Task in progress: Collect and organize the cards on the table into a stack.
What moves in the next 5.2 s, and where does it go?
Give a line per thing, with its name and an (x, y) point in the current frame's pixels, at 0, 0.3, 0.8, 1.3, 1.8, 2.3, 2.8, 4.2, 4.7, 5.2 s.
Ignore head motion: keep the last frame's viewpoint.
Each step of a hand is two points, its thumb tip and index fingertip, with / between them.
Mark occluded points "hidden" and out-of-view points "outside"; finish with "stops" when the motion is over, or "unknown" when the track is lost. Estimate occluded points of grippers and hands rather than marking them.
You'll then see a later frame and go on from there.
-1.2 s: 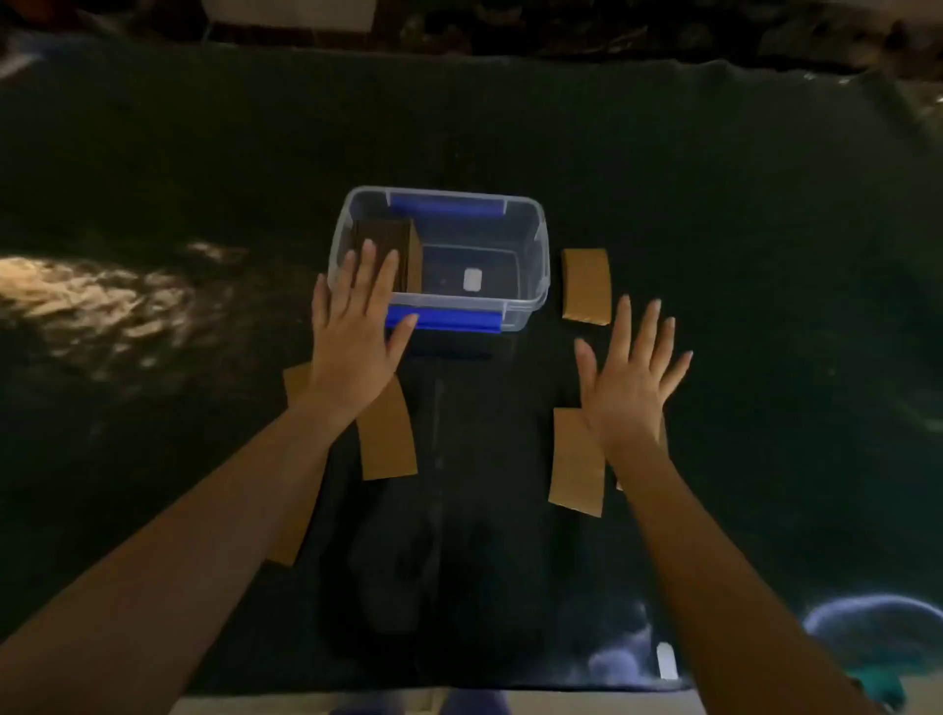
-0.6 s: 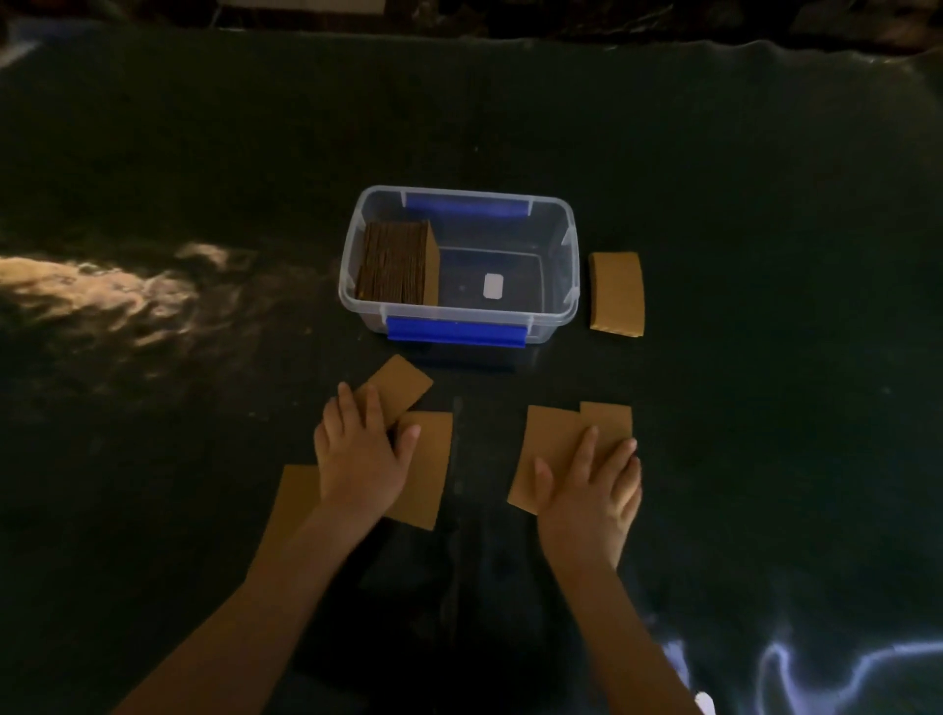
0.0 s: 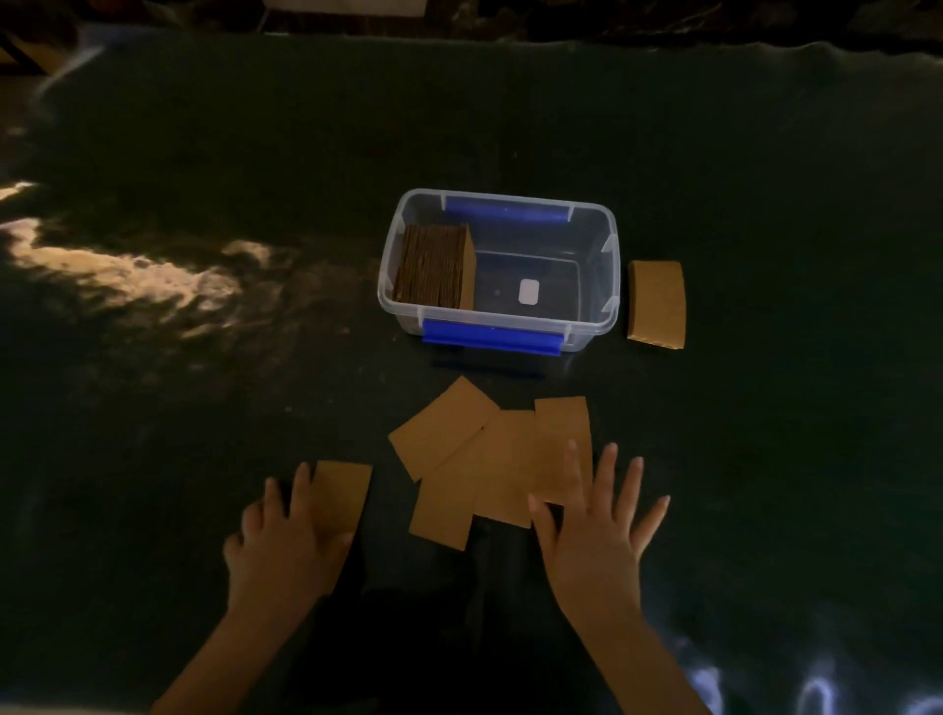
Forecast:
brown cardboard card: (443, 427) (443, 427) (453, 403) (441, 432) (439, 434) hidden hidden hidden hidden hidden
brown cardboard card: (446, 495) (446, 495) (448, 512) (458, 543) (467, 551) (486, 556) (534, 558) hidden hidden hidden
brown cardboard card: (336, 519) (333, 523) (463, 455) (467, 474) (461, 484) (458, 494) (482, 476) hidden hidden hidden
brown cardboard card: (505, 467) (505, 467) (505, 467) (517, 488) (522, 490) (514, 505) hidden hidden hidden hidden
brown cardboard card: (563, 448) (563, 448) (564, 446) (562, 449) (563, 451) (534, 483) (549, 483) hidden hidden hidden
stack of brown cardboard cards: (657, 304) (657, 304) (657, 304) (657, 304) (657, 304) (657, 304) (657, 304) (659, 294) (668, 296) (709, 331)
left hand: (346, 524)/(294, 458) (342, 526)/(295, 480) (462, 439)/(444, 410) (467, 462)/(411, 435) (461, 464)/(432, 465) (461, 474)/(437, 459) (483, 448)/(466, 440) (662, 289)/(621, 270) (682, 306)/(627, 282) (711, 362)/(639, 323)
right hand: (534, 495)/(575, 448) (481, 505)/(522, 462) (551, 472)/(579, 449) (546, 468)/(590, 435) (567, 455)/(582, 469) (532, 485)/(559, 468) (531, 481)/(554, 473) (677, 281)/(695, 273) (669, 279)/(646, 248) (734, 316)/(723, 279)

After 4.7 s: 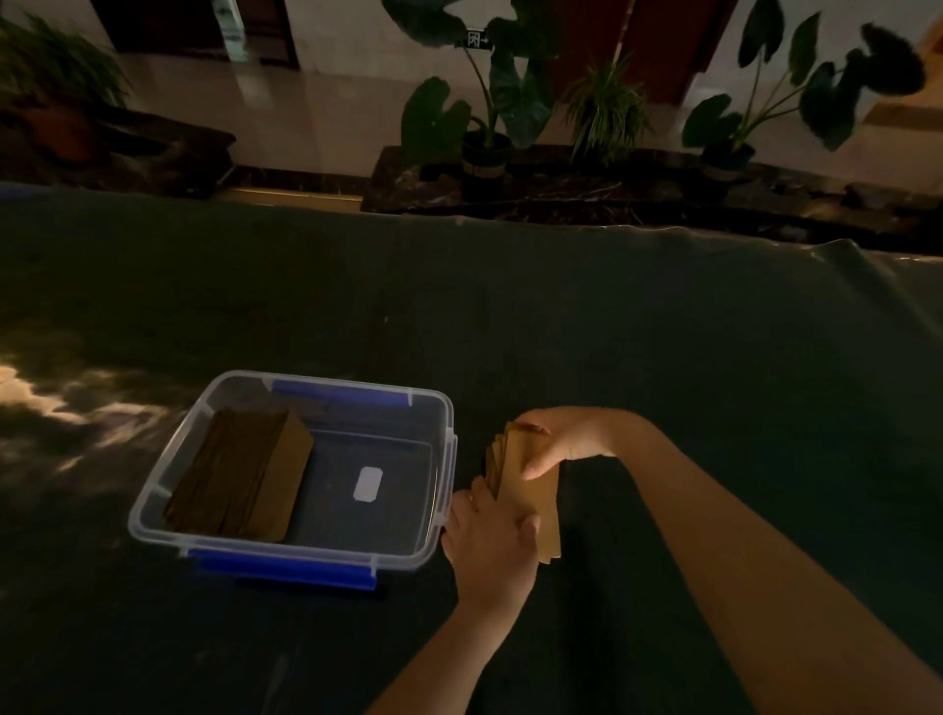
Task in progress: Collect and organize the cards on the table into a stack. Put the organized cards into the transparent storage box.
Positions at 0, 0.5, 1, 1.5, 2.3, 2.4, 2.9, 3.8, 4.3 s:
stack of brown cardboard cards: (526, 491) (561, 548) (420, 654) (306, 682) (306, 684) (310, 687) (312, 682) (385, 455) (402, 476)
left hand: (536, 508)/(480, 473) (563, 594)/(490, 529) (379, 696)/(351, 595) outside/(208, 632) outside/(219, 634) outside/(225, 633) outside/(256, 655) (399, 508)/(357, 449) (433, 502)/(385, 501)
right hand: (521, 475)/(507, 429) (581, 535)/(567, 485) (441, 683)/(460, 601) outside/(364, 624) (351, 714)/(347, 632) (355, 714)/(353, 630) (352, 702)/(342, 647) (412, 433)/(384, 421) (419, 442)/(402, 454)

